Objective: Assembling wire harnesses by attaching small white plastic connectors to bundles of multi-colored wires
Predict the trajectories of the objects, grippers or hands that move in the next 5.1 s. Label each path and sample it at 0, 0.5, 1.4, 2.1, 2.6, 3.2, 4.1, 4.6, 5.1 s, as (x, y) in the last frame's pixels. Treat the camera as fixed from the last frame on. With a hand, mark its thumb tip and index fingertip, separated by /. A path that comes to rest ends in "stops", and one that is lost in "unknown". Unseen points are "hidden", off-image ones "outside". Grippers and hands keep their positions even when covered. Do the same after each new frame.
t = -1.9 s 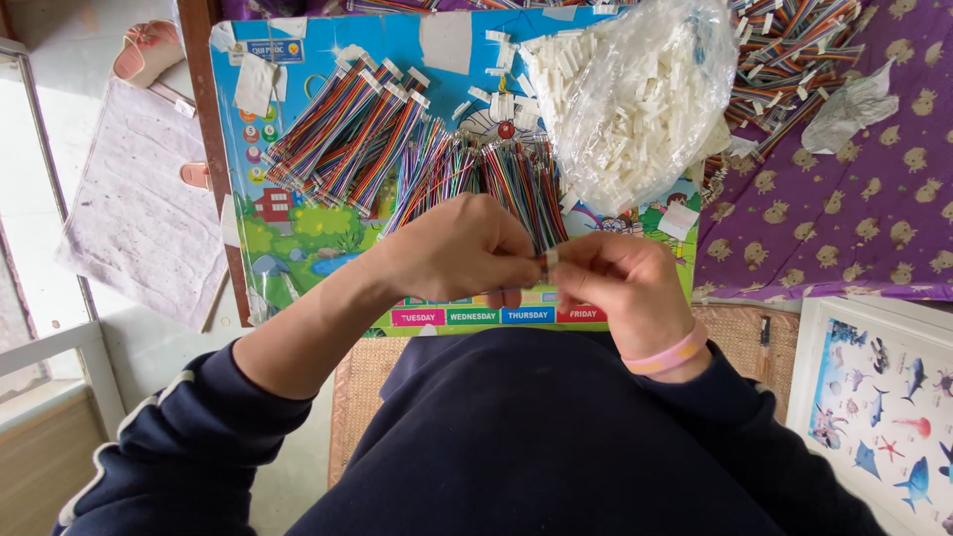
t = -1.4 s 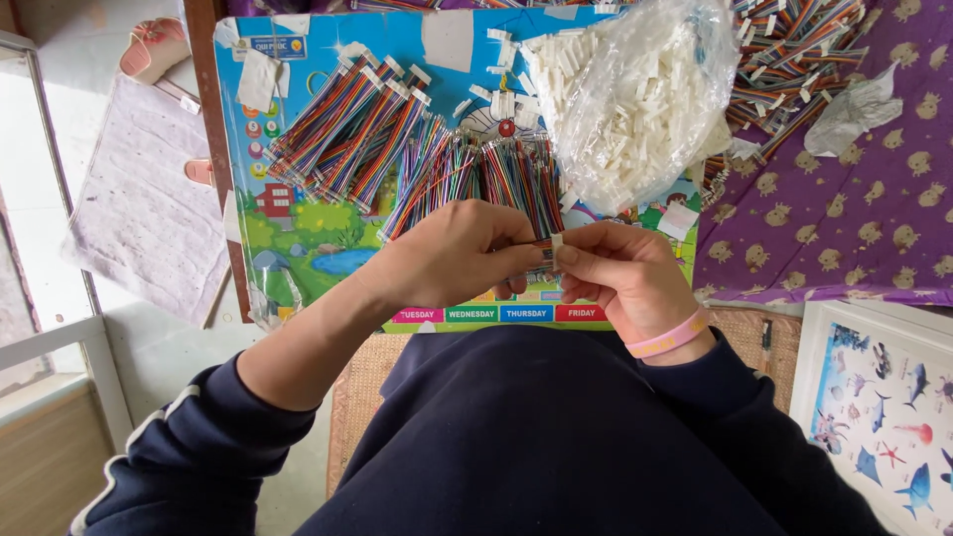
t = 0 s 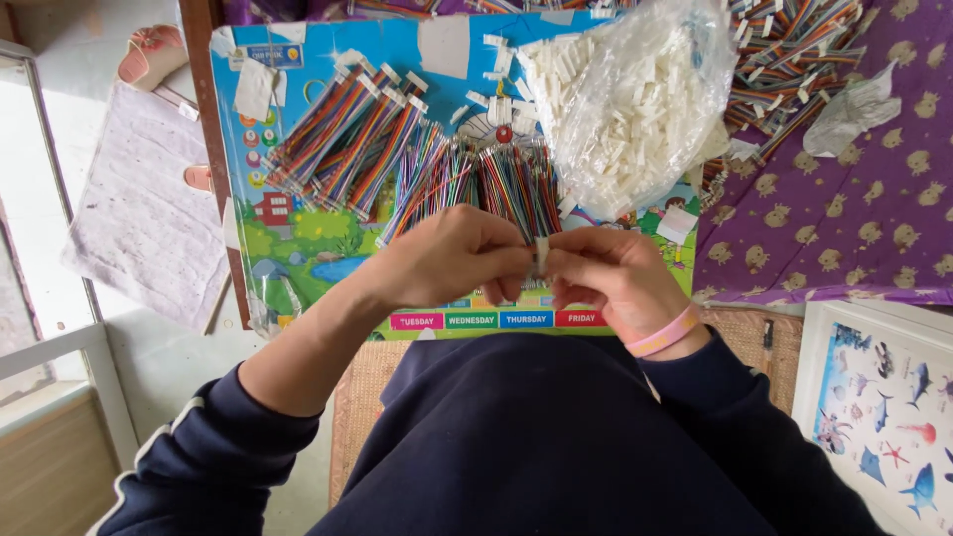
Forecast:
multi-colored wire bundle: hidden hidden (557, 234) (535, 156) (513, 148) (507, 213) (502, 298) (486, 312) (493, 288)
handful of small white plastic connectors: hidden hidden (628, 149) (600, 262) (594, 257) (592, 283) (602, 257) (593, 271) (609, 258)
left hand: (528, 254)/(527, 291) (475, 175)/(474, 144) (593, 238)/(594, 220) (560, 262)/(541, 166) (566, 238)/(573, 244) (492, 115)/(510, 146) (565, 243)/(567, 263) (562, 257)/(561, 271) (546, 238)/(554, 253)
right hand: (549, 258)/(544, 249) (583, 151)/(602, 114) (629, 102)/(617, 108) (566, 244)/(548, 243) (546, 262)/(554, 273) (546, 295)/(554, 312) (564, 205)/(553, 220) (559, 218)/(549, 227) (592, 192)/(545, 201)

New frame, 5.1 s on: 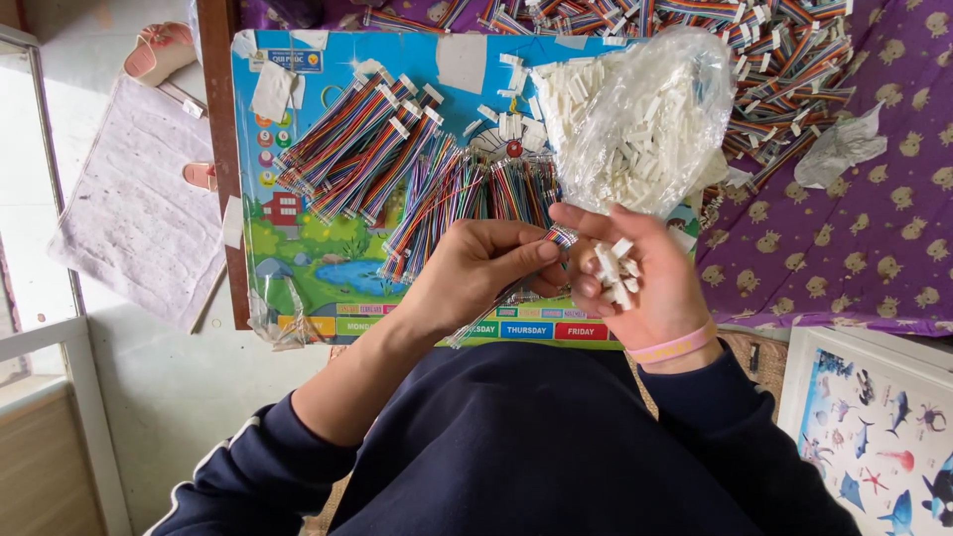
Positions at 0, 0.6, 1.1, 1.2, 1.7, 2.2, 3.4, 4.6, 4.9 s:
multi-colored wire bundle: (503, 295) (500, 302) (513, 297) (514, 289) (478, 302) (470, 301) (488, 303) (529, 273) (510, 279)
handful of small white plastic connectors: (616, 271) (618, 290) (613, 300) (610, 299) (634, 302) (630, 301) (606, 290) (595, 297) (605, 301)
left hand: (557, 249)/(564, 264) (556, 272)/(563, 280) (554, 301)/(560, 306) (552, 286)/(559, 292) (550, 303)/(550, 308) (549, 303)/(546, 308) (543, 297)/(543, 312) (531, 271)/(517, 296) (524, 251)/(531, 257)
right hand: (603, 207)/(556, 214) (585, 251)/(572, 237) (575, 273)/(561, 252) (569, 289)/(554, 269) (580, 294)/(562, 272) (576, 292)/(563, 276) (553, 290)/(547, 281) (553, 274)/(551, 265) (559, 274)/(554, 261)

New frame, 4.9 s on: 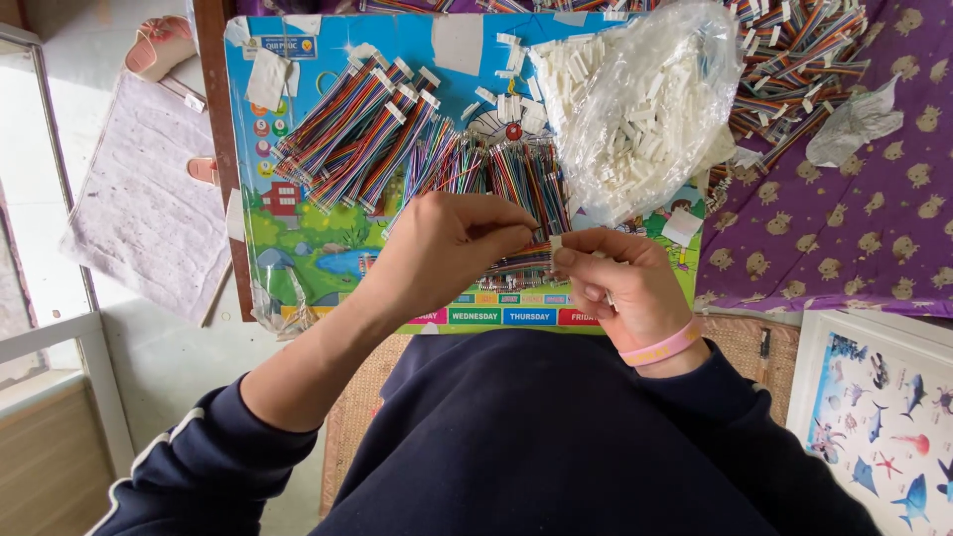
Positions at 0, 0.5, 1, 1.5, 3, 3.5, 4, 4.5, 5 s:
multi-colored wire bundle: (509, 262) (480, 289) (487, 288) (343, 113) hidden hidden hidden hidden hidden
multi-colored wire bundle: hidden hidden hidden hidden (535, 204) (519, 166) (521, 277) (511, 285) (505, 278)
handful of small white plastic connectors: (608, 283) (614, 289) (615, 274) hidden (587, 309) (593, 275) (601, 271) (611, 267) (617, 276)
left hand: (522, 232)/(530, 239) (528, 254)/(519, 260) (539, 257)/(524, 265) (377, 81)/(363, 112) (541, 252)/(544, 267) (551, 225)/(512, 273) (578, 241)/(566, 259) (563, 240)/(567, 259) (559, 239)/(558, 256)
right hand: (560, 257)/(555, 243) (568, 259)/(559, 247) (562, 270)/(558, 256) (541, 267)/(551, 277) (547, 272)/(534, 293) (540, 272)/(545, 285) (581, 203)/(563, 229) (574, 203)/(571, 234) (582, 208)/(577, 254)

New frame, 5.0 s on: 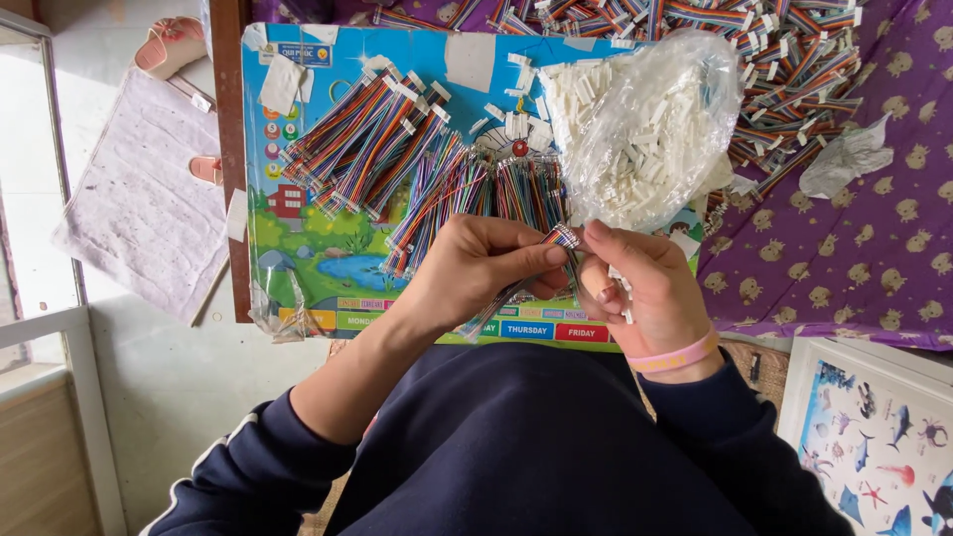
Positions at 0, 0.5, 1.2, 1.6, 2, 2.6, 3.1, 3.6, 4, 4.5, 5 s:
multi-colored wire bundle: (511, 289) (507, 315) (495, 312) (498, 310) (478, 306) (473, 295) (468, 294) (463, 300) (480, 291) (543, 263) (483, 287)
handful of small white plastic connectors: (621, 292) (618, 283) (611, 276) (603, 283) (618, 293) (629, 289) (629, 288) (620, 279) (620, 273) (613, 275) (626, 298)
left hand: (565, 253)/(564, 269) (564, 299)/(566, 305) (555, 313)/(557, 313) (556, 308)/(563, 305) (543, 307)/(548, 310) (542, 302)/(545, 304) (545, 298)/(549, 298) (545, 291)/(544, 300) (553, 278)/(555, 299) (552, 264)/(544, 293) (543, 243)/(523, 277)
right hand: (589, 224)/(582, 268) (595, 252)/(577, 234) (580, 280)/(563, 245) (563, 276)/(537, 253) (572, 295)/(554, 268) (578, 289)/(566, 265) (576, 286)/(564, 263) (564, 284)/(560, 268) (572, 277)/(567, 261) (565, 271)/(562, 255) (575, 272)/(566, 259)

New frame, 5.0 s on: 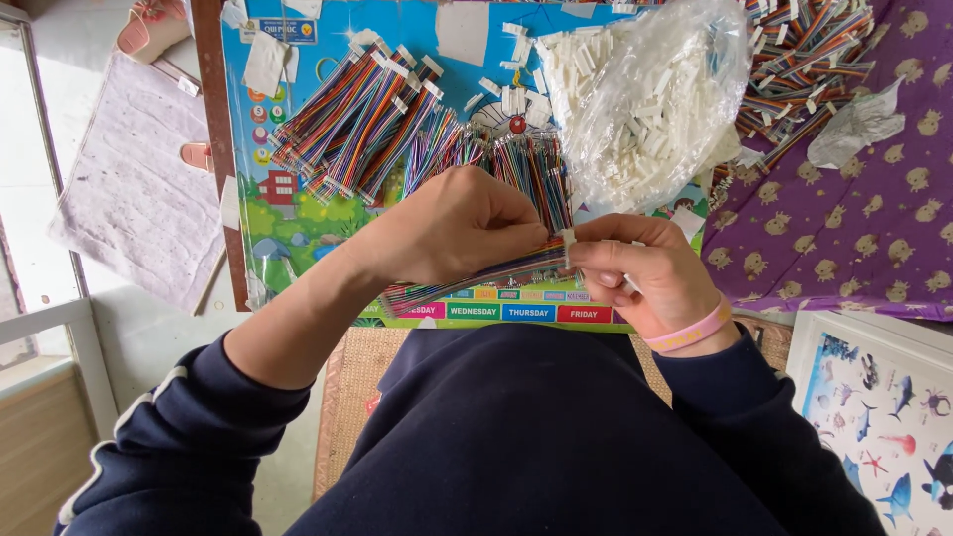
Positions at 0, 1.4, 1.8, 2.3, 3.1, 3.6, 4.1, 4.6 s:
multi-colored wire bundle: (479, 274) (392, 133) stops
multi-colored wire bundle: hidden hidden (488, 205) (563, 165) (515, 246) (516, 282) (525, 282) (515, 286)
handful of small white plastic connectors: (628, 280) (604, 250) (602, 262) (600, 278) (609, 268) (616, 261) (619, 266) (617, 270)
left hand: (542, 225)/(521, 262) (454, 211)/(437, 212) (493, 231)/(480, 255) (546, 235)/(565, 242) (564, 169)/(567, 193) (576, 236)/(581, 262) stops
right hand: (575, 255)/(566, 241) (580, 200)/(553, 219) (484, 265)/(491, 292) (552, 253)/(551, 269) (575, 239)/(570, 268) (581, 198)/(580, 229) (584, 203)/(577, 227) (579, 208)/(572, 221)

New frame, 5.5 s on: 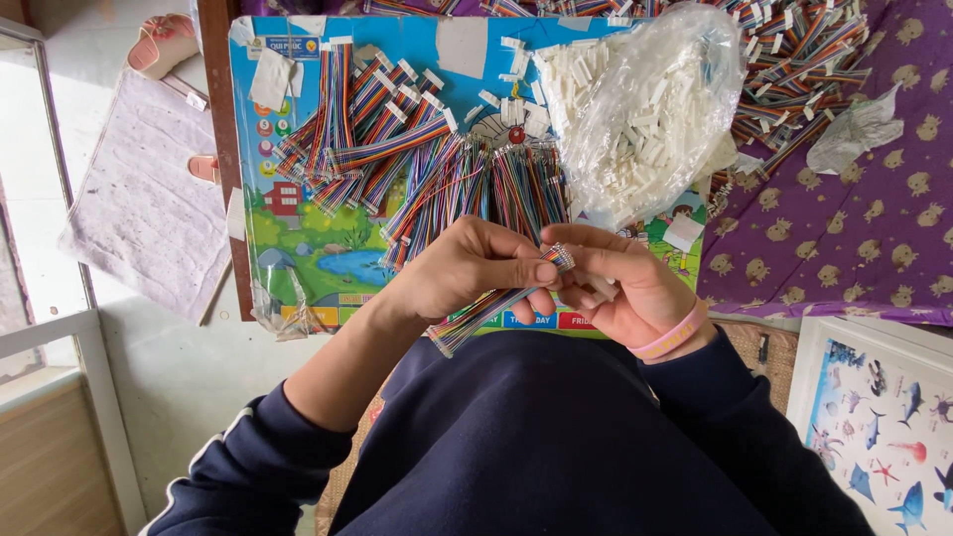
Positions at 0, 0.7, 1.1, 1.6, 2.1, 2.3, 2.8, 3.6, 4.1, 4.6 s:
multi-colored wire bundle: (491, 304) (490, 306) (475, 306) (459, 305) (456, 301) (458, 300) (459, 294) (470, 297) (472, 278) (480, 280)
handful of small white plastic connectors: (599, 289) (599, 297) (606, 306) (618, 306) (619, 302) (617, 298) (614, 284) (605, 274) (614, 279) (613, 279)
left hand: (555, 280)/(555, 290) (554, 300)/(558, 303) (542, 297)/(545, 306) (532, 301)/(533, 311) (535, 293)/(536, 303) (534, 297)/(533, 303) (537, 290)/(536, 296) (527, 284)/(529, 305) (523, 242)/(531, 263) (530, 267)/(526, 296)
right hand: (574, 255)/(548, 236) (563, 261)/(532, 247) (559, 280)/(538, 260) (572, 279)/(550, 260) (568, 278)/(550, 262) (566, 282)/(551, 266) (566, 276)/(555, 263) (548, 277)/(547, 268) (561, 267)/(553, 257) (559, 266)/(555, 258)

